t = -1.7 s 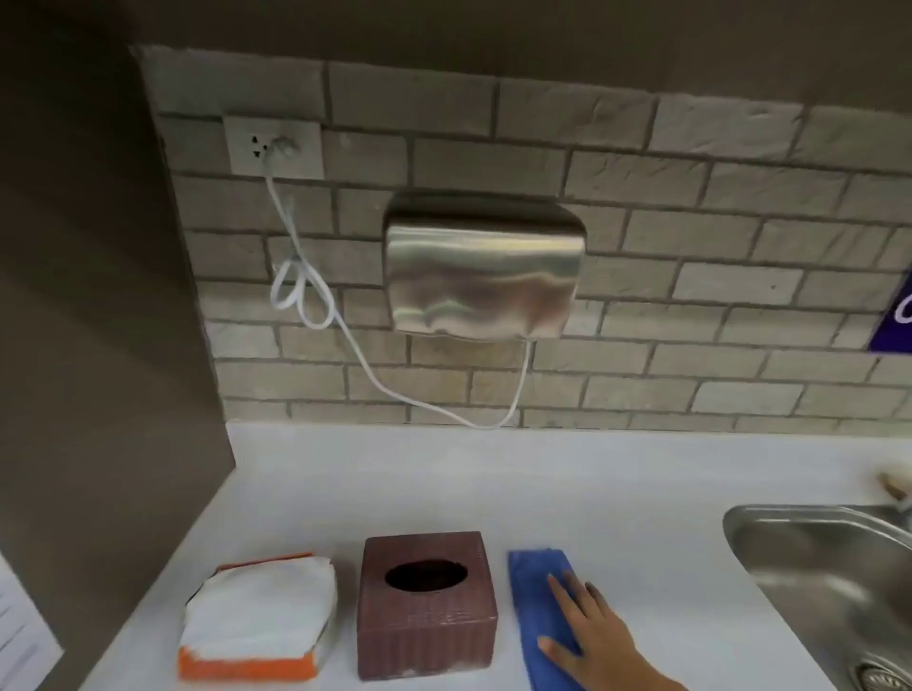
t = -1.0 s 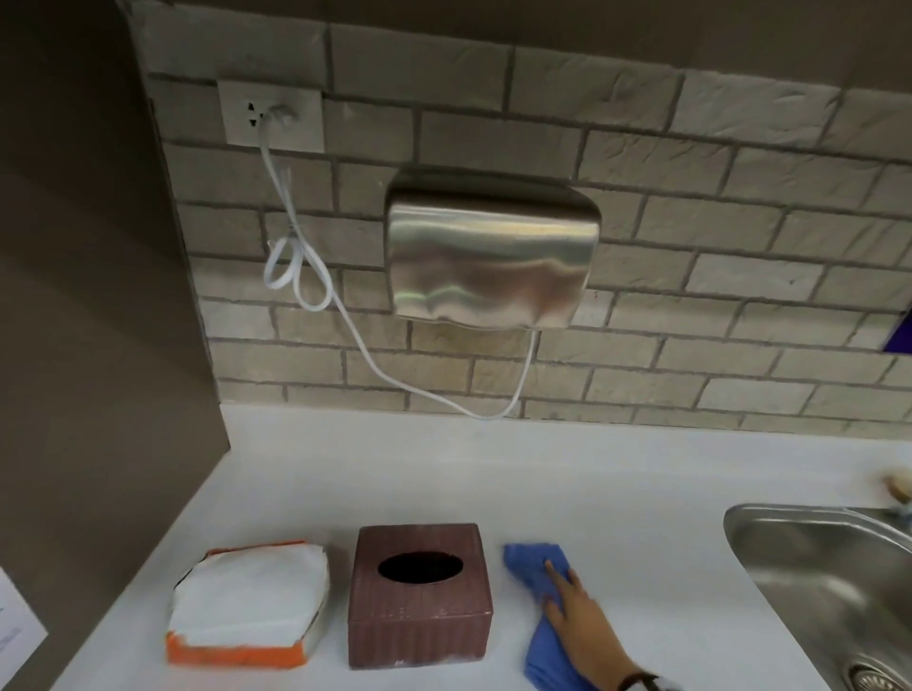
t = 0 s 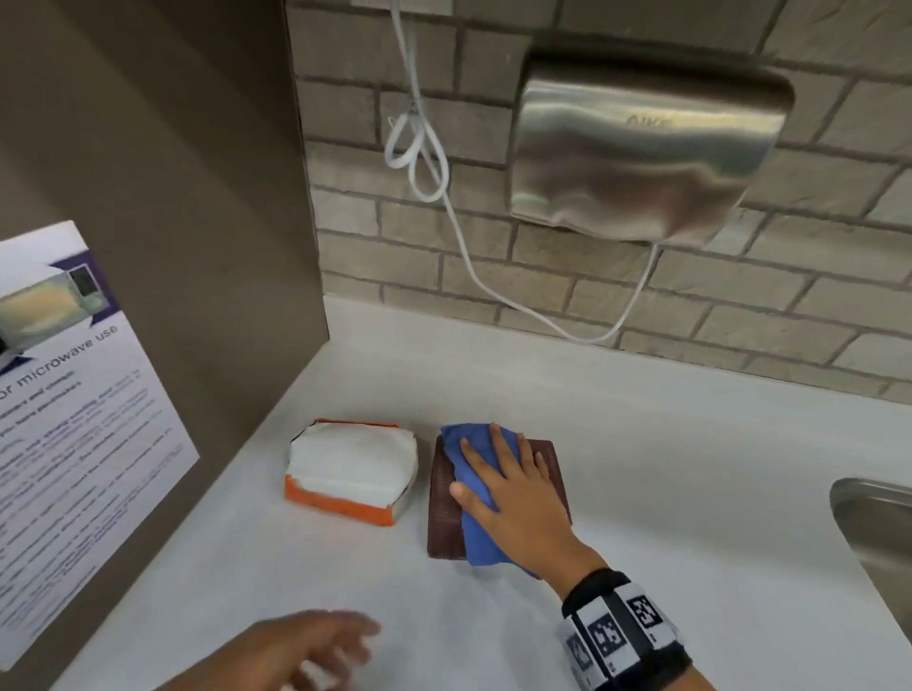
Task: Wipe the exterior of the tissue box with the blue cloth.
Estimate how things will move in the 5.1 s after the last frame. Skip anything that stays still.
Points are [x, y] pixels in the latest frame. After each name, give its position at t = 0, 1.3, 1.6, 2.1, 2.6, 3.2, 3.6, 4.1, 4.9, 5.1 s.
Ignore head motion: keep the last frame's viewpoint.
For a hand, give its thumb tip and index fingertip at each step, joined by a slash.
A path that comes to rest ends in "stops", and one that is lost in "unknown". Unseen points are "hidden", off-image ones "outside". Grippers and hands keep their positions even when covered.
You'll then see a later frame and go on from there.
blue cloth: hidden [454, 511] [528, 484] [559, 531] [494, 482] [457, 488] [536, 468] [547, 469] [454, 485] [553, 478]
brown tissue box: [496, 499] [526, 503] [496, 508] [507, 506] [518, 502] [525, 500] [497, 503] [501, 501] [525, 488] [497, 495]

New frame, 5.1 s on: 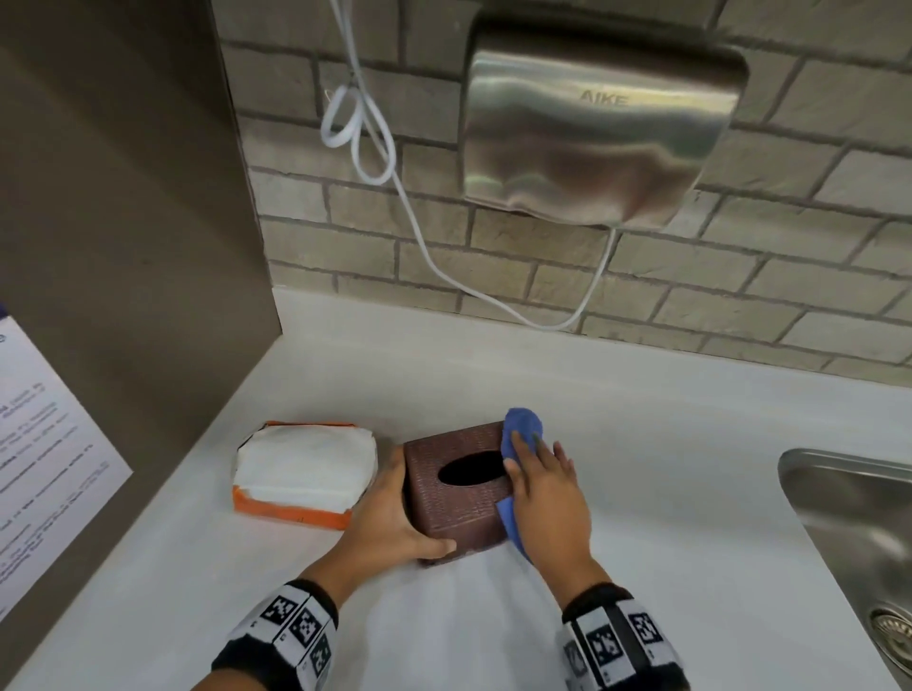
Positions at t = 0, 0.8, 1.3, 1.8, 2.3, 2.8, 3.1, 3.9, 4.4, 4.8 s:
blue cloth: [517, 470] [414, 474] [559, 515] [561, 511] [409, 474] [419, 491] [495, 463] [519, 463] [518, 461] [532, 475]
brown tissue box: [462, 489] [486, 484] [472, 499] [479, 495] [500, 485] [502, 485] [463, 498] stops
brown tissue box base panel: hidden hidden hidden hidden [535, 513] [533, 516] [467, 544] [472, 532] [476, 531] [477, 524]
left hand: [458, 546]/[428, 445] [437, 511]/[436, 481] [453, 524]/[432, 455] [463, 585]/[431, 437] [448, 518]/[438, 490] [446, 505]/[444, 476] [465, 535]/[438, 453] [461, 543]/[435, 454] [467, 543]/[440, 456] [436, 555]/[411, 474]
right hand: [509, 476]/[514, 446] [403, 508]/[402, 486] [570, 448]/[544, 425] [540, 444]/[532, 433] [407, 512]/[404, 489] [408, 499]/[409, 477] [472, 446]/[484, 426] [508, 447]/[512, 421] [512, 440]/[510, 430] unknown

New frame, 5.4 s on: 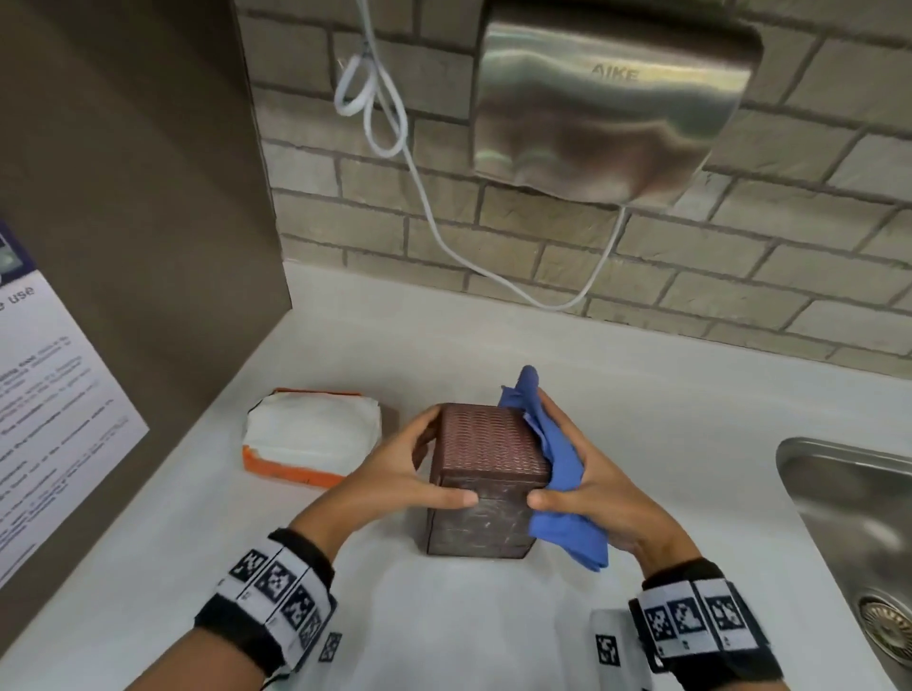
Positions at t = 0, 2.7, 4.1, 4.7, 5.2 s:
blue cloth: [557, 470] [586, 537] [513, 457] [496, 449] [577, 491]
brown tissue box: [484, 477] [465, 439] [466, 473] [485, 471] [482, 472]
brown tissue box base panel: [482, 516] [472, 456] [470, 511] [478, 509] [485, 508]
left hand: [478, 504]/[463, 403] [429, 462]/[420, 404] [458, 521]/[430, 422] [448, 499]/[441, 438] [457, 525]/[426, 425]
right hand: [523, 495]/[530, 398] [611, 483]/[566, 499] [514, 434]/[511, 416] [440, 454]/[446, 432] [596, 429]/[571, 436]

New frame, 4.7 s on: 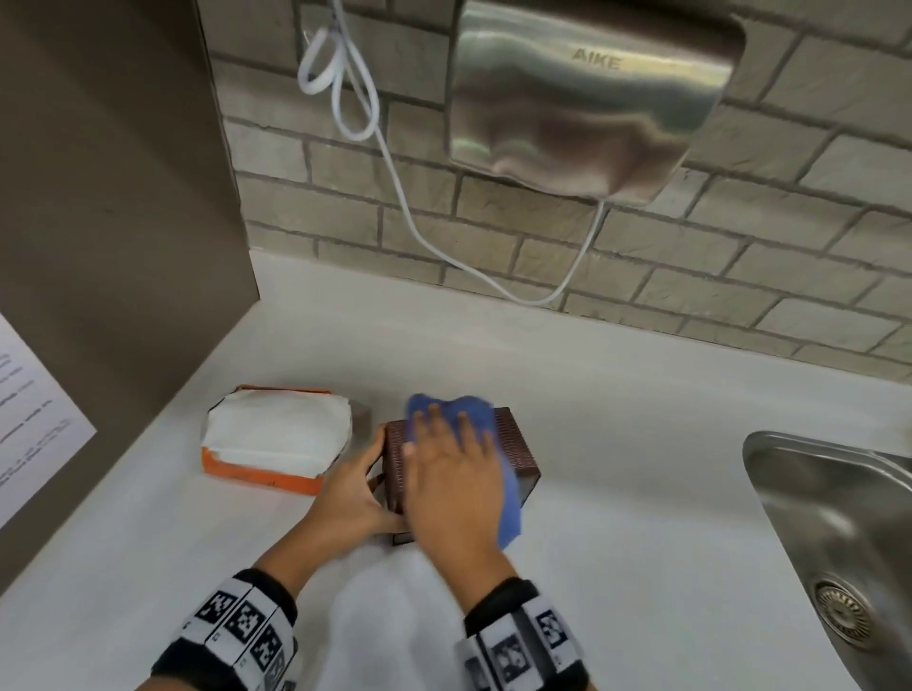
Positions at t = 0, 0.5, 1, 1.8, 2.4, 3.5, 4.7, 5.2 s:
blue cloth: [470, 449] [551, 490] [534, 582] [506, 444] [476, 448] [424, 423] [411, 417] [520, 467]
brown tissue box: [459, 472] [455, 473] [459, 466] [447, 475] [446, 474] [478, 459] [472, 460] [453, 486]
brown tissue box base panel: [451, 511] [458, 509] [464, 485] [451, 514] [452, 515] [499, 494] [488, 497] [459, 515]
left hand: [421, 500]/[413, 438] [429, 528]/[398, 425] [419, 529]/[410, 447] [447, 513]/[410, 405] [456, 509]/[431, 410] [427, 483]/[412, 466] [405, 479]/[407, 463] [433, 519]/[411, 415]
right hand: [412, 455]/[418, 431] [571, 428]/[545, 434] [522, 515]/[502, 469] [502, 398]/[499, 366] [478, 410]/[467, 403] [386, 469]/[386, 441] [371, 479]/[366, 448] [505, 416]/[487, 413]

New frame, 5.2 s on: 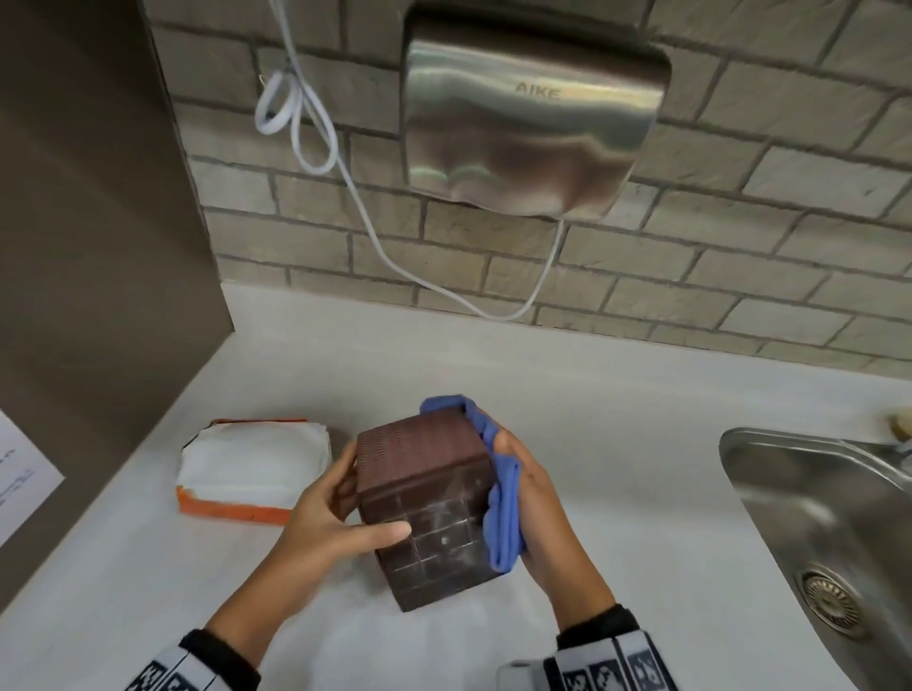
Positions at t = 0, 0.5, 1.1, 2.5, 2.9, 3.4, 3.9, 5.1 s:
blue cloth: [496, 482] [495, 500] [527, 505] [416, 466] [420, 444] [363, 456] [404, 433] [426, 447]
brown tissue box: [430, 506] [400, 483] [435, 463] [419, 500] [413, 495] [431, 492] [430, 496] [417, 493]
brown tissue box base panel: [437, 534] [406, 506] [435, 463] [419, 494] [412, 490] [431, 485] [429, 488] [417, 478]
left hand: [411, 540]/[386, 437] [372, 533]/[368, 428] [368, 477]/[377, 450] [370, 496]/[380, 490] [376, 513]/[380, 483] [369, 509]/[380, 488] [374, 512]/[378, 482] [376, 507]/[374, 479]
right hand: [477, 432]/[461, 430] [487, 438]/[463, 404] [505, 472]/[490, 428] [415, 491]/[408, 457] [398, 466]/[421, 407] [366, 471]/[350, 450] [382, 454]/[388, 428] [438, 491]/[424, 439]

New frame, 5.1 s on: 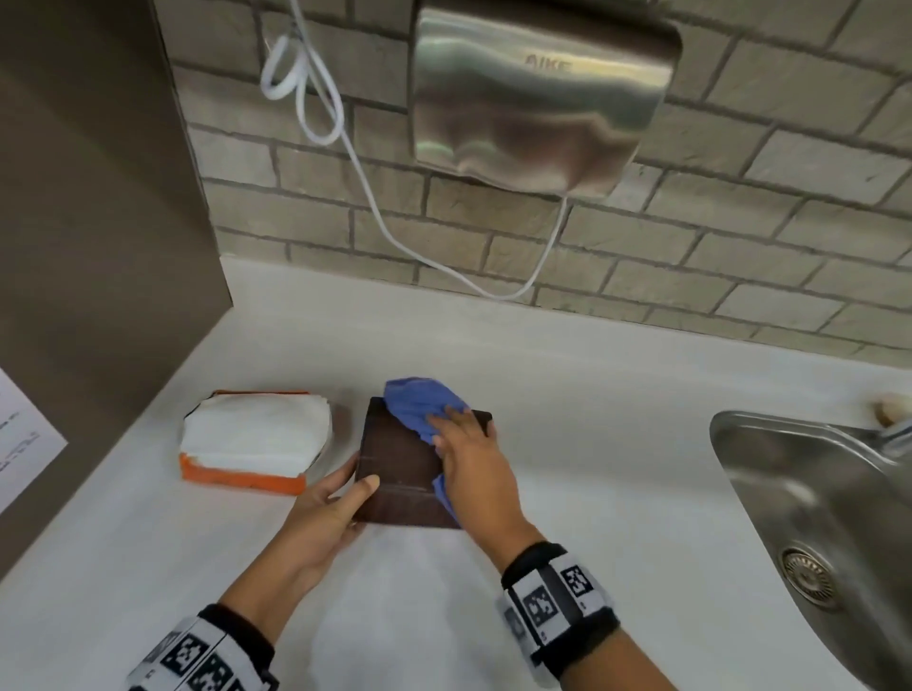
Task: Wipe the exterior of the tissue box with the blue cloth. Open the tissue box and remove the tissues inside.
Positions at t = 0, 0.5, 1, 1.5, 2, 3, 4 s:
blue cloth: [428, 420] [562, 463] [515, 481] [511, 488] stops
brown tissue box base panel: [418, 450] [422, 440] [428, 440] [430, 442] [428, 439] [428, 448] [442, 565]
left hand: [377, 477]/[376, 451] [372, 472]/[369, 452] [371, 467]/[379, 451] [383, 470]/[375, 442] [405, 510]/[349, 402] [389, 515]/[383, 403] [376, 515]/[357, 457]
right hand: [438, 463]/[425, 413] [568, 442]/[561, 421] [471, 508]/[508, 435] [455, 507]/[488, 419] [462, 501]/[445, 376] [464, 513]/[439, 392] [482, 527]/[475, 532]

